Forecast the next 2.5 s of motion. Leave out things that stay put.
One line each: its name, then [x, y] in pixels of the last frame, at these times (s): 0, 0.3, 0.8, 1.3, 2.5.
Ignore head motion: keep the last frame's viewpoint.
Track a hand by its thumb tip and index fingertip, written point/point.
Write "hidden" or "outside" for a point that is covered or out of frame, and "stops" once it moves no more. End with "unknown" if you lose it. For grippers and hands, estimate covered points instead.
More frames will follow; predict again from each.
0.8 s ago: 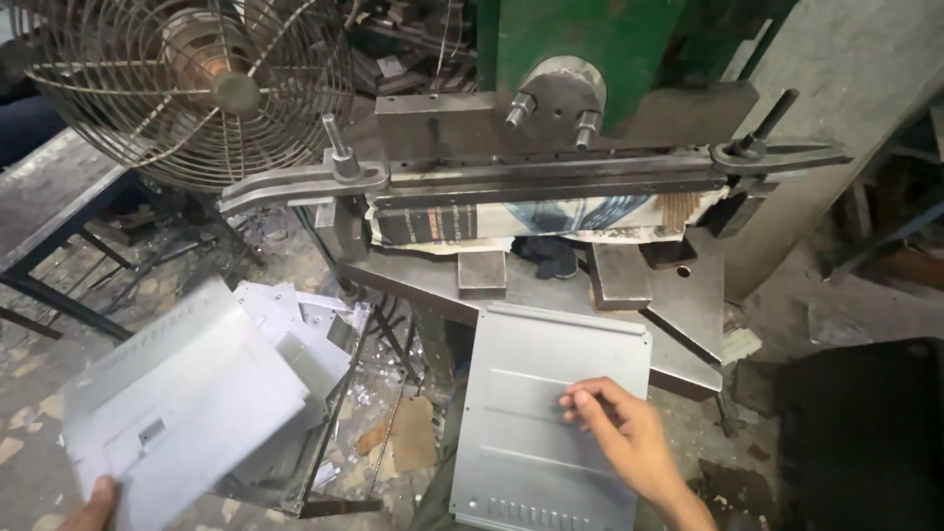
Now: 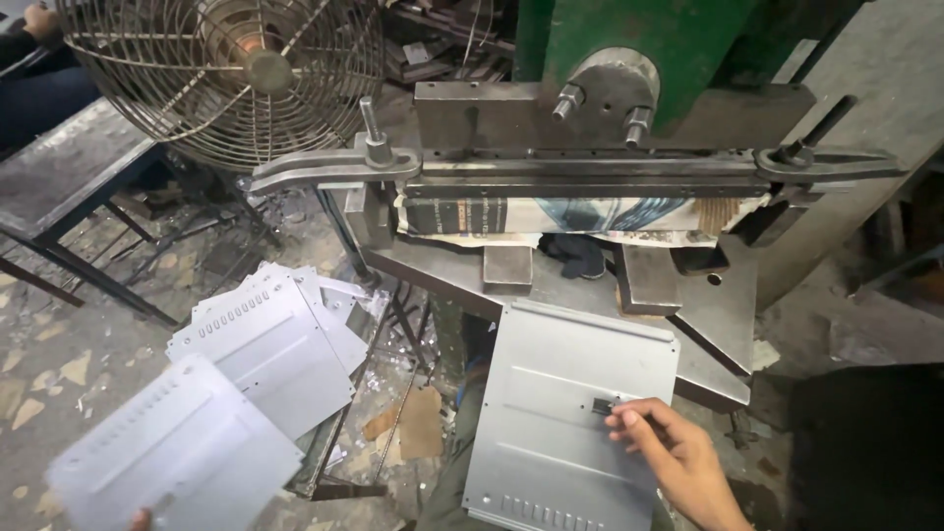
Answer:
flat gray sheet metal panel with vent slots and square hole: [180, 465] [262, 366] [445, 343] [613, 270] [604, 276]
left hand: [181, 497]/[155, 479] [191, 424]/[198, 397] [371, 363]/[381, 346] [545, 244]/[555, 258] [536, 241]/[534, 242]
right hand: [630, 417]/[613, 416] [595, 385]/[574, 386] [630, 301]/[584, 320] [689, 249]/[685, 262] [682, 259]/[677, 270]

